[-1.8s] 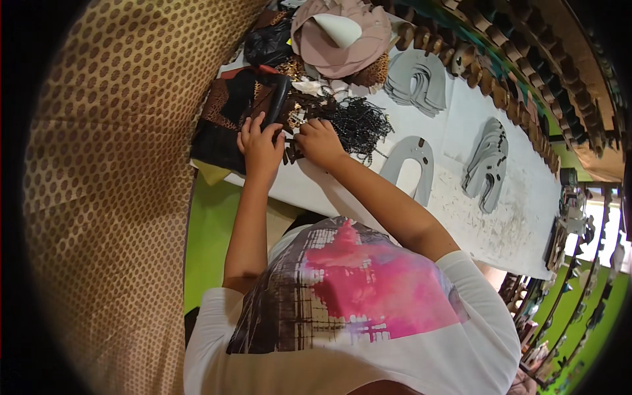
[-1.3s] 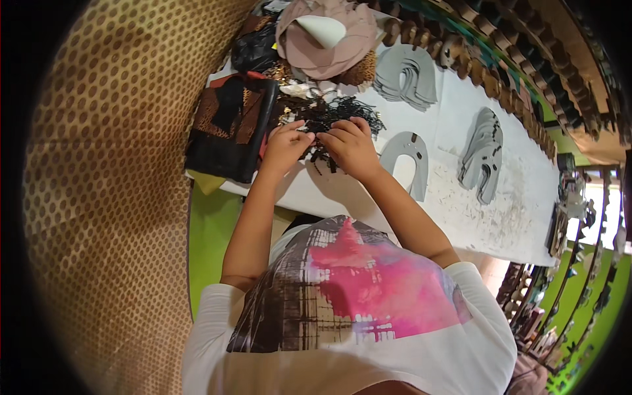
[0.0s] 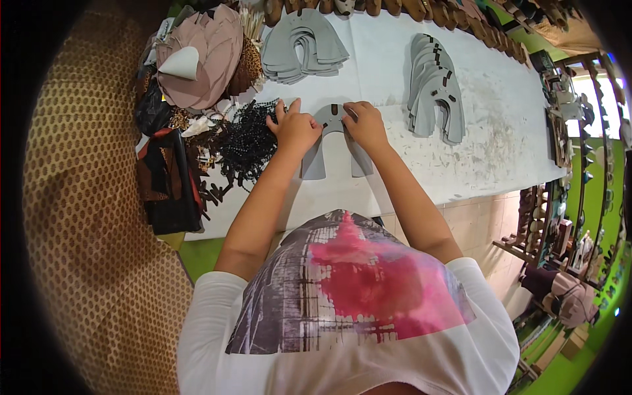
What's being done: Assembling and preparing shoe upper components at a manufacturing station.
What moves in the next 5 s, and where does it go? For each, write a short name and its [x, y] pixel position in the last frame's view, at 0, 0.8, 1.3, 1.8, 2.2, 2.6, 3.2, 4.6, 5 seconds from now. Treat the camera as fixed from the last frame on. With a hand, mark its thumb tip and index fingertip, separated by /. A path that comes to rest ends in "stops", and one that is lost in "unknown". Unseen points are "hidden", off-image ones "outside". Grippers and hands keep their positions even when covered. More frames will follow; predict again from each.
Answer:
grey U-shaped shoe upper: [334, 120] [328, 122] [333, 125] [331, 129] [331, 129] [329, 131] [325, 131] [333, 124] [334, 123]
left hand: [318, 129]/[313, 130] [322, 137]/[324, 127] [324, 144]/[325, 129] [331, 152]/[324, 129] stops
right hand: [344, 116]/[346, 107] [331, 127]/[338, 120] [332, 129]/[341, 125] [331, 121]/[333, 120] [333, 120]/[337, 121] [333, 120]/[335, 120] [333, 122]/[338, 123] [363, 115]/[365, 109] [353, 136]/[353, 123]

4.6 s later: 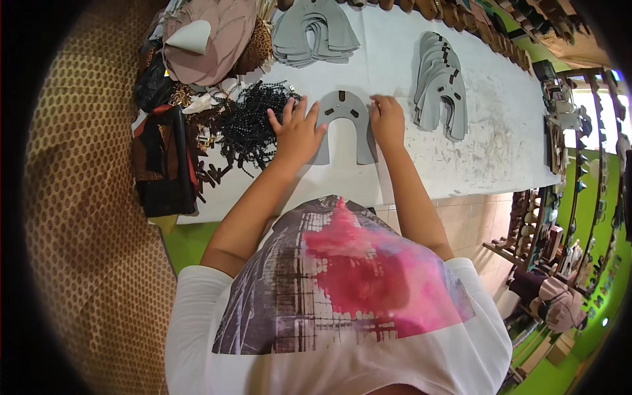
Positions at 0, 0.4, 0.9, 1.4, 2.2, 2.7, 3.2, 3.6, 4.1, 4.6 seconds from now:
grey U-shaped shoe upper: [342, 109] [343, 108] [344, 108] [342, 108] [453, 106] [455, 86] [443, 87] [452, 84] stops
small brown strip: [329, 112] [329, 112] [330, 110] [324, 112] [428, 104] [439, 84] stops
left hand: [323, 127]/[319, 105] [323, 125]/[326, 112] [328, 130]/[330, 111] [309, 117]/[303, 115] [413, 101]/[410, 91] [429, 92]/[432, 71] [426, 101]/[427, 79] [371, 114]/[361, 93] [290, 57]/[290, 49] [284, 53]/[282, 50]
right hand: [371, 105]/[373, 99] [359, 124]/[360, 111] [355, 133]/[361, 116] [358, 118]/[362, 111] [450, 119]/[444, 110] [445, 98]/[452, 82] [430, 100]/[437, 81] [405, 103]/[410, 82] [344, 57]/[342, 48] [350, 46]/[345, 43]

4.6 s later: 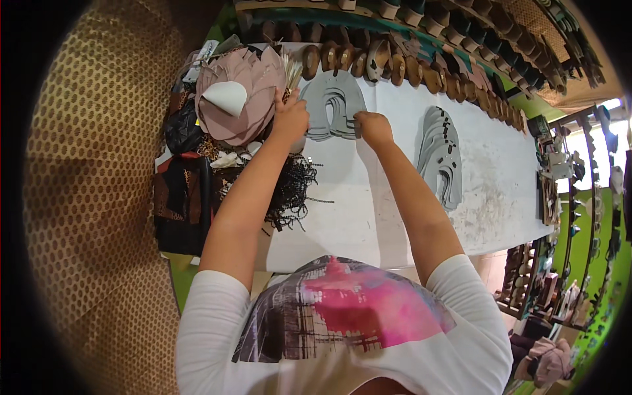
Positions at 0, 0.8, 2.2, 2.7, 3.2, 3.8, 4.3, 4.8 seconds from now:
grey U-shaped shoe upper: [335, 84] [336, 85] [333, 85] [341, 133] [353, 192] [348, 186] stops
left hand: [303, 124]/[301, 121] [302, 125]/[303, 125] [296, 116]/[297, 114] [320, 159]/[317, 155] [331, 233]/[330, 217] [339, 200]/[336, 177] [340, 200]/[337, 177] [341, 200]/[340, 181]
right hand: [361, 122]/[357, 118] [359, 123]/[356, 120] [358, 122]/[355, 117] [370, 166]/[370, 160] [374, 224]/[375, 211] [341, 198]/[349, 176] [339, 195]/[347, 170] [345, 203]/[350, 181]

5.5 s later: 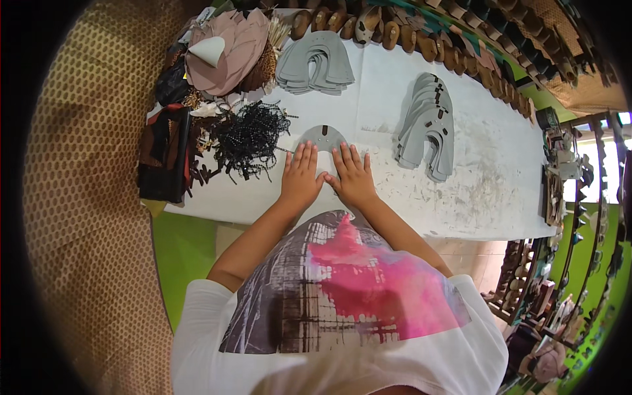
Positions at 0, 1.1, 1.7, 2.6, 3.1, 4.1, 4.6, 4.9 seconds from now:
left hand: [323, 173]/[313, 147] [322, 166]/[317, 141] [322, 167]/[316, 141] [320, 161]/[319, 142] [319, 148]/[321, 134] [316, 177]/[298, 149] [311, 201]/[299, 172] unknown
right hand: [327, 177]/[336, 150] [323, 166]/[334, 140] [323, 168]/[334, 141] [324, 158]/[328, 144] [324, 144]/[326, 127] [338, 180]/[350, 156] [346, 201]/[350, 181] [345, 201]/[350, 181]

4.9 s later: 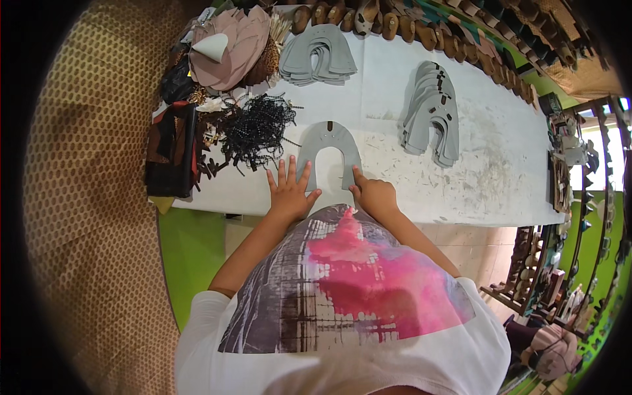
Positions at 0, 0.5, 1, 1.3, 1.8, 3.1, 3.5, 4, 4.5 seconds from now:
small brown strip: hidden hidden hidden [227, 168] [225, 164] [338, 153] [341, 143] stops
right hand: [353, 190]/[357, 170] [346, 179]/[357, 176] [268, 159]/[267, 154] [237, 165]/[233, 160] [233, 166]/[234, 163] [339, 158]/[342, 156] [343, 146]/[345, 143] [341, 146]/[343, 143] [341, 157]/[340, 144]

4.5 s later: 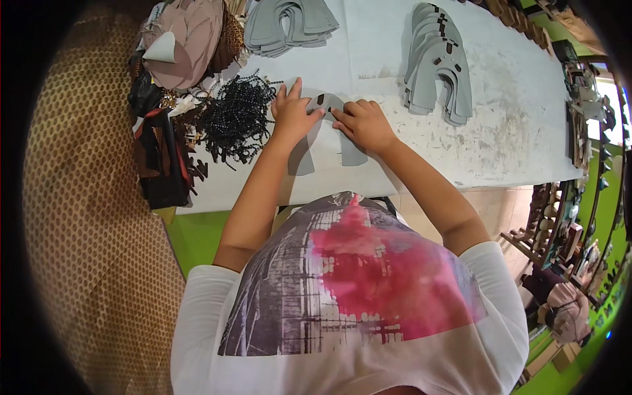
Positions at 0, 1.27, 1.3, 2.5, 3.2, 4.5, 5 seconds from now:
small brown strip: [331, 110] [341, 123] [342, 123] [342, 124] [339, 124] [341, 121] [326, 111]
left hand: [321, 113]/[309, 104] [337, 131]/[327, 113] [338, 133]/[328, 113] [324, 111]/[323, 113] [321, 111]/[320, 110] [324, 108]/[318, 109] [316, 105]/[303, 103]
right hand: [337, 127]/[334, 113] [343, 131]/[344, 121] [343, 131]/[345, 121] [343, 131]/[347, 123] [342, 130]/[344, 122] [341, 129]/[342, 120] [340, 130]/[330, 113]

